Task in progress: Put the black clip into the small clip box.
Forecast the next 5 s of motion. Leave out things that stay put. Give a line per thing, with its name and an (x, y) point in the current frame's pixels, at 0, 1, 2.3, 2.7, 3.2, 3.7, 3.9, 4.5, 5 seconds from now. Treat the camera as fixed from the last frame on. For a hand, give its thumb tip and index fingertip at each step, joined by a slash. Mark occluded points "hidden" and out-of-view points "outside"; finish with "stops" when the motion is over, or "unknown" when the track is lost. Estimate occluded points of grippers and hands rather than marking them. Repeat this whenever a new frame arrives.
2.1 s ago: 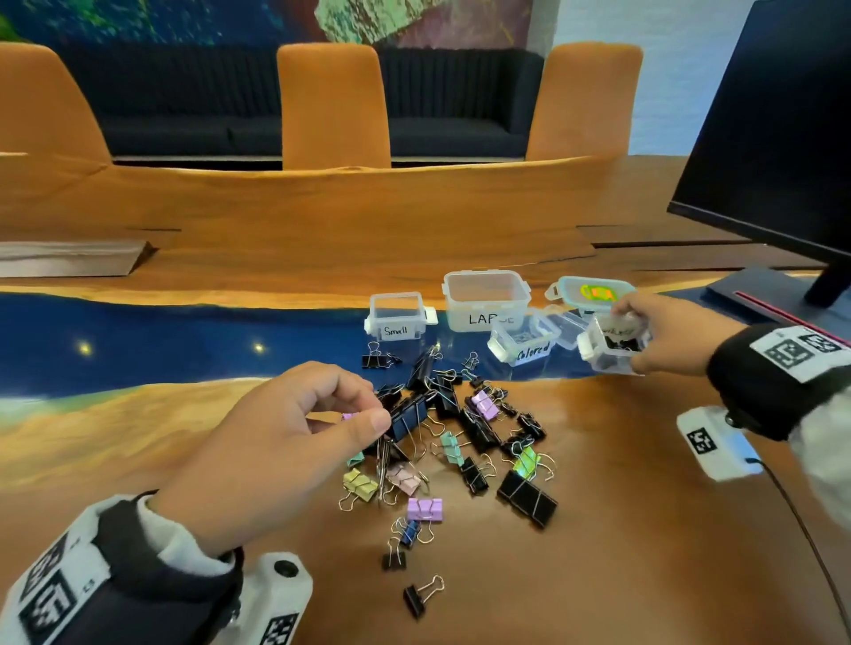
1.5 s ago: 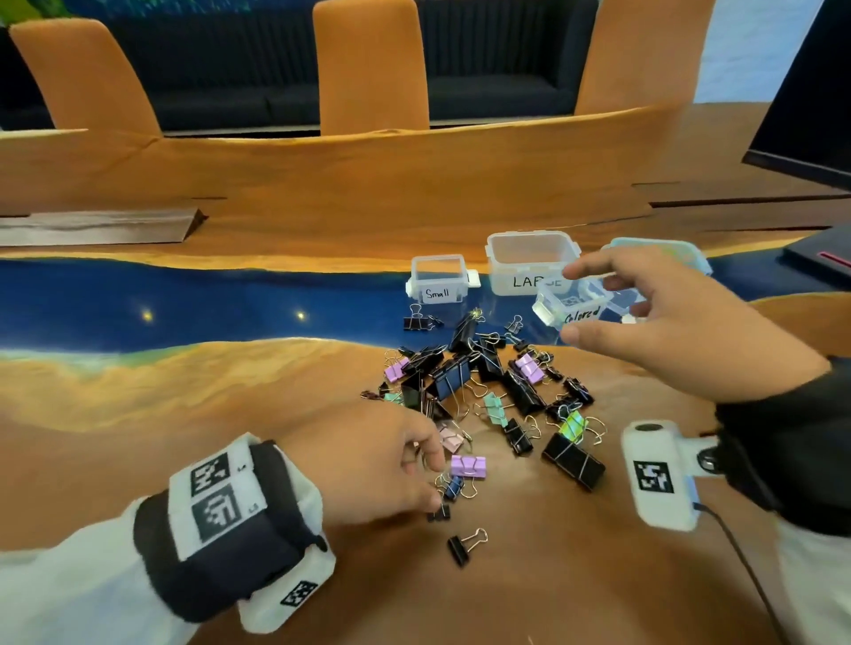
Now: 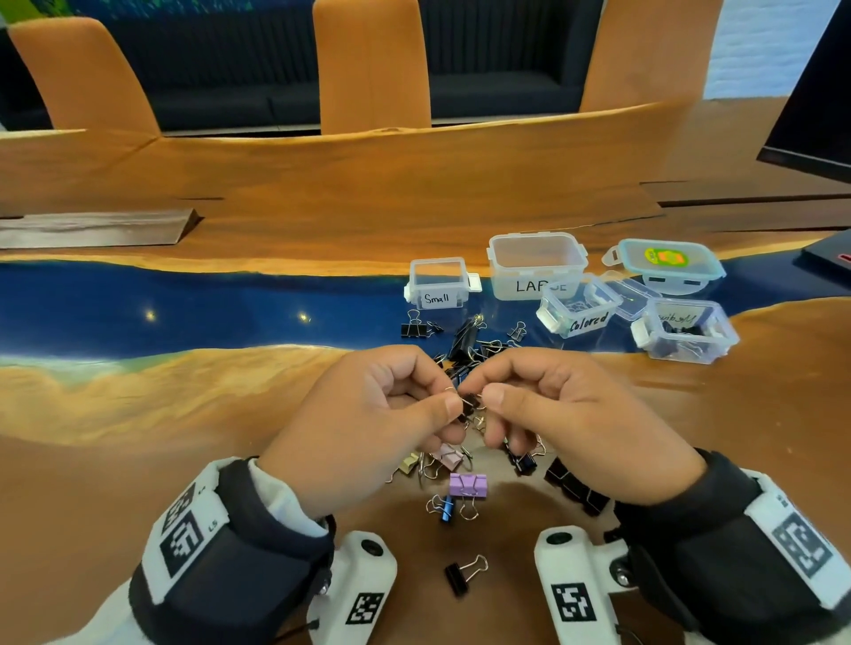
clear box labeled Small: (440, 285) (440, 285) (429, 283) (449, 433) (684, 363) (704, 393) stops
tiny black binder clip: (465, 403) (444, 375) (298, 306) hidden hidden hidden hidden hidden hidden
small black binder clip: (459, 577) (459, 577) (459, 577) (459, 577) (459, 577) (459, 577) (459, 577) (453, 552) (444, 544)
left hand: (453, 406)/(448, 407) (426, 369)/(429, 378) (312, 314)/(319, 304) (467, 421)/(462, 397) (418, 399)/(428, 390) (444, 471)/(446, 460) (471, 539)/(468, 504) (468, 560)/(472, 540) (464, 565)/(461, 537)
right hand: (482, 394)/(465, 394) (467, 389)/(469, 379) (443, 322)/(432, 240) (458, 495)/(439, 334) (712, 399)/(659, 324) (715, 373)/(695, 296) (743, 327)/(728, 281) (679, 292)/(660, 271) (745, 306)/(705, 330)

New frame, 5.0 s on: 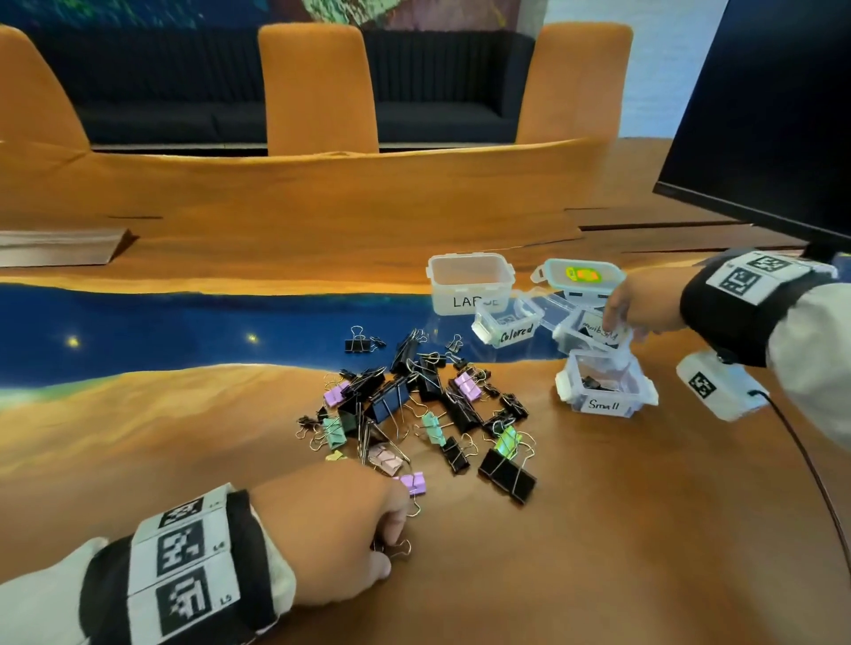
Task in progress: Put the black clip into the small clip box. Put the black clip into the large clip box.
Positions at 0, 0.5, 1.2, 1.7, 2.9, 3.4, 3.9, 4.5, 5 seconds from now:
clear box labeled Small: (605, 386) (605, 386) (605, 386) (605, 386) (472, 486) (605, 387) hidden hidden (616, 391)
clear box labeled Medium: (593, 332) (581, 332) (576, 333) stops
small black binder clip: (383, 544) (379, 535) (368, 435) (372, 429) hidden hidden hidden hidden hidden
large black binder clip: (507, 476) (507, 476) (507, 476) (507, 476) (507, 476) (507, 476) (507, 476) (438, 460) (405, 438)
left hand: (401, 561)/(398, 536) (396, 536)/(388, 518) (355, 437)/(357, 422) (359, 428)/(371, 415) (478, 452)/(463, 420) (359, 432)/(348, 417) (336, 438)/(353, 429) (420, 503)/(437, 418) (408, 448)/(407, 420)
right hand: (640, 315)/(611, 336) (610, 318)/(583, 324) (459, 349)/(453, 332) (391, 419)/(385, 411) (482, 536)/(464, 414) (620, 413)/(583, 340) (522, 424)/(525, 408) (449, 420)/(450, 427) (421, 404)/(419, 409)

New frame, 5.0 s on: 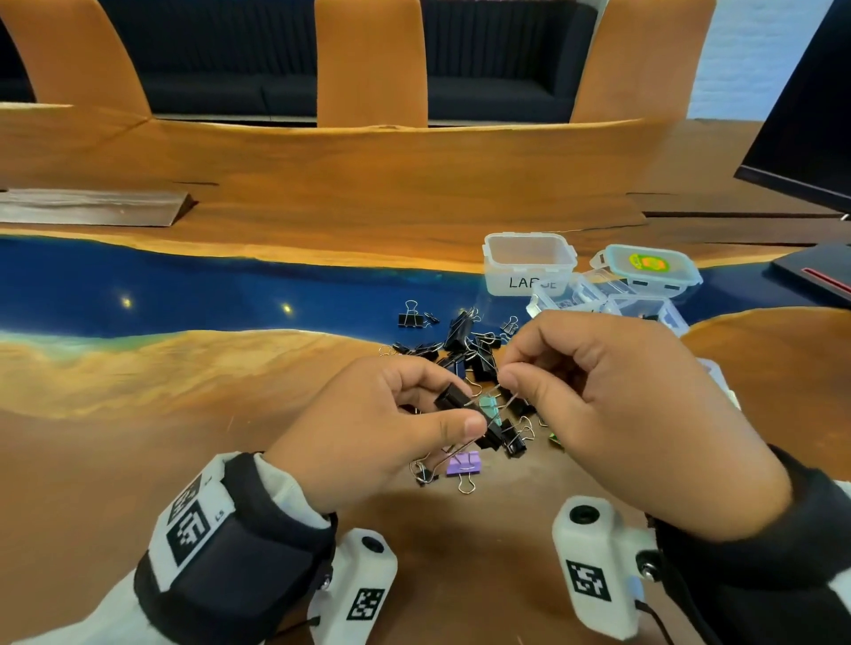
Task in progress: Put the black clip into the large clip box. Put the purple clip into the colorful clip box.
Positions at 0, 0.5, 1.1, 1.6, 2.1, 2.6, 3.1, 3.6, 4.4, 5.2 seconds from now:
clear box labeled LARGE: (529, 263) (529, 263) (529, 263) (529, 263) (529, 263) (512, 263) (495, 271) (488, 323) (539, 254) (519, 262)
large black binder clip: (468, 415) (455, 395) (487, 378) (460, 367) (361, 279) (338, 276) (340, 270) (450, 280) (535, 258) hidden
left hand: (484, 424)/(477, 396) (489, 415)/(480, 378) (436, 408)/(462, 338) (446, 389)/(455, 356) (351, 292)/(357, 288) (332, 292)/(341, 292) (344, 296)/(342, 265) (469, 304)/(434, 292) (350, 287)/(353, 288) (329, 293)/(357, 288)
right hand: (503, 380)/(501, 385) (480, 408)/(487, 397) (503, 380)/(480, 369) (476, 363)/(457, 343) (528, 265)/(529, 213) (523, 287)/(506, 231) (493, 320)/(501, 200) (458, 366)/(508, 238) (560, 292)/(535, 202) (515, 279)/(509, 222)

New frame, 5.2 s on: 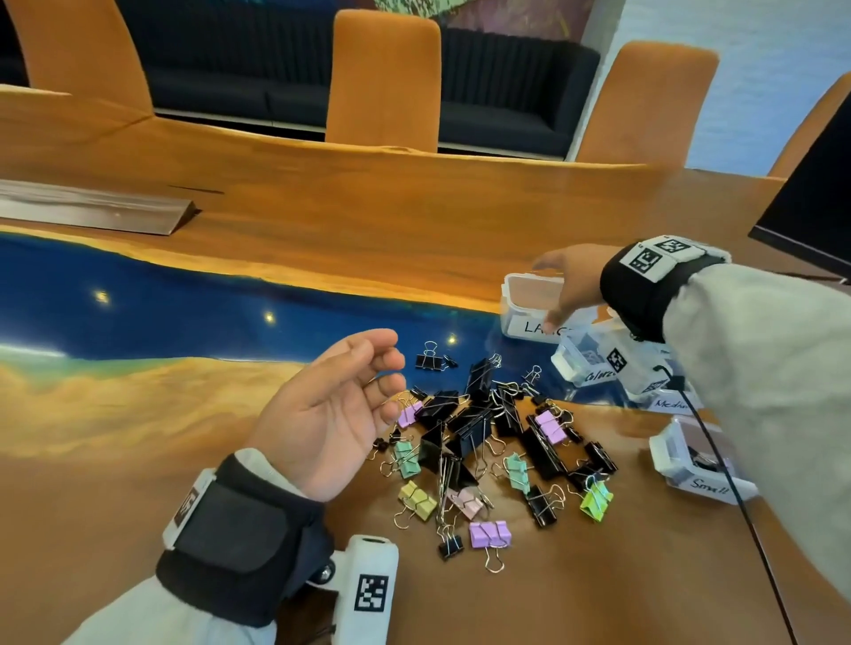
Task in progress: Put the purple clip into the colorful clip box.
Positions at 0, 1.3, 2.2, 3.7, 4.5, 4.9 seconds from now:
purple binder clip: (489, 535) (517, 421) (520, 436) (528, 426) (472, 370) (470, 372)
left hand: (371, 352)/(392, 339) (513, 403)/(505, 418) (518, 419)/(496, 394) (520, 451)/(537, 401) (477, 379)/(469, 347) (477, 381)/(468, 344)
right hand: (541, 328)/(534, 266) (553, 424)/(533, 413) (532, 472)/(529, 435) (532, 448)/(538, 439) (614, 389)/(598, 336) (592, 372)/(587, 303)

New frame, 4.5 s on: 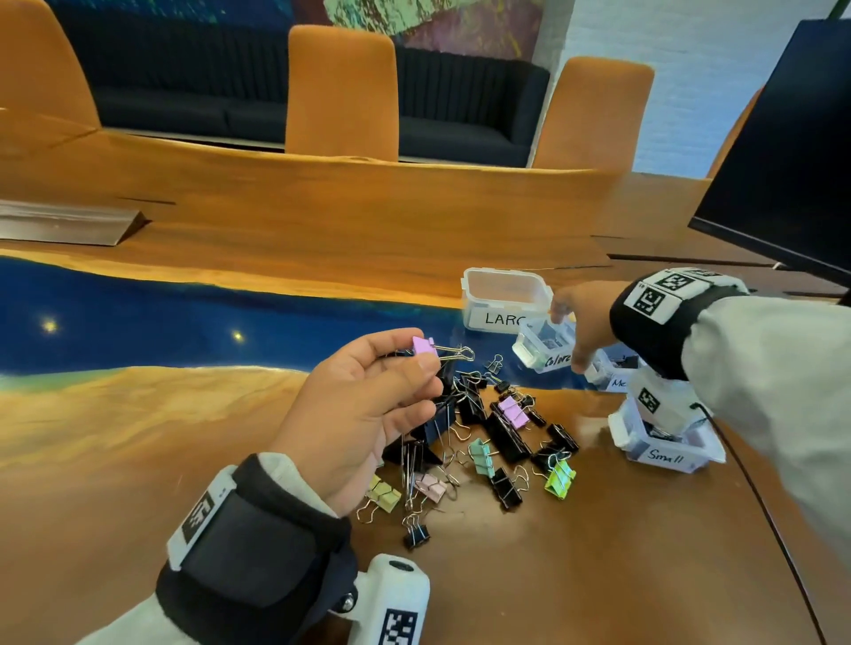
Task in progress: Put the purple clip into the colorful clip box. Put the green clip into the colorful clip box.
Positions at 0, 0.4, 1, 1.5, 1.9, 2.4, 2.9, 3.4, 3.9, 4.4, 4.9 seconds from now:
clear box labeled Colored: (547, 344) (539, 336) (492, 424) (466, 519) (494, 504) (559, 367) (555, 359) (545, 361) stops
purple binder clip: (424, 347) (421, 346) (456, 352) (499, 473) (499, 486) (568, 363) (565, 352) (549, 359) stops
lime green binder clip: (560, 479) (560, 479) (560, 479) (560, 479) (560, 479) (560, 479) (560, 479) (560, 479) (571, 488) (507, 387) (492, 413)
left hand: (431, 358)/(425, 330) (430, 358)/(423, 326) (448, 376)/(441, 342) (509, 457)/(503, 430) (486, 447)/(495, 395) (440, 383)/(448, 374) (429, 378)/(447, 377) (439, 389)/(459, 384) (454, 399)/(476, 394) (480, 423)/(490, 380) (501, 429)/(483, 405)
right hand: (574, 372)/(556, 323) (550, 355)/(543, 290) (506, 487)/(489, 371) (498, 559)/(459, 442) (516, 559)/(475, 430) (561, 405)/(553, 318) (553, 363)/(553, 315) (560, 459)/(533, 459) (557, 461)/(553, 474) (514, 369)/(514, 367) (518, 419)/(511, 386)

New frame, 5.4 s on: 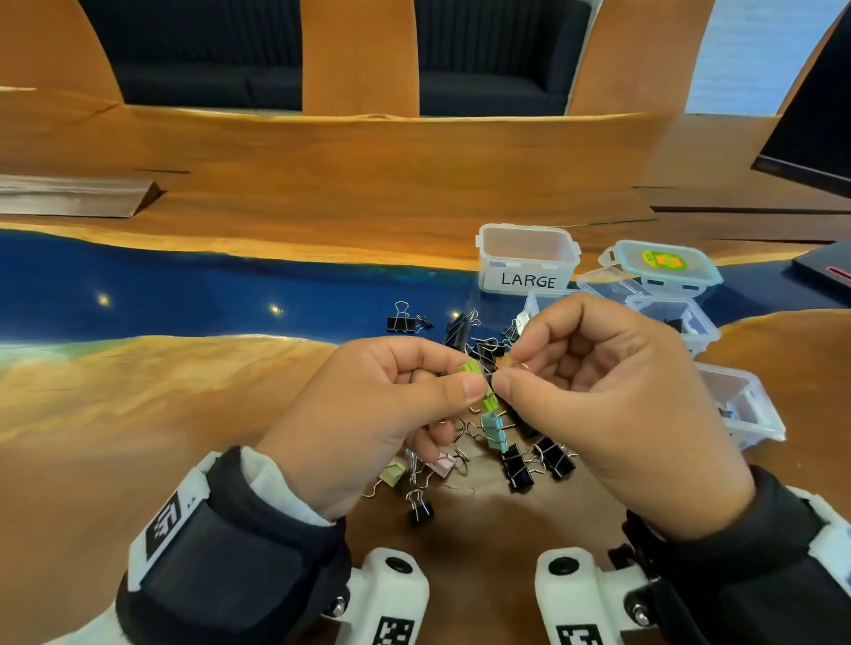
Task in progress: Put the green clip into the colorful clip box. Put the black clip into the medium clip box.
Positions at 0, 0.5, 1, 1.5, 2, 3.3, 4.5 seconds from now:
clear box labeled Colored: (535, 311) (535, 311) (535, 311) (535, 311) (546, 324) (466, 395) (526, 320)
purple binder clip: (569, 321) (569, 321) (569, 321) (569, 321) (570, 325) (503, 403) hidden
lime green binder clip: (480, 384) (480, 363) (501, 346) (457, 353) (431, 315) (478, 391) (525, 330)
left hand: (484, 391)/(484, 373) (474, 373)/(487, 342) (481, 381)/(492, 360) (440, 341)/(450, 329) (407, 307)/(411, 300) (485, 362)/(452, 375) (425, 307)/(408, 329)
right hand: (490, 389)/(518, 364) (502, 376)/(491, 375) (519, 370)/(524, 359) (549, 277)/(555, 265) (577, 348)/(562, 303) (422, 467)/(497, 355) (512, 404)/(538, 403)

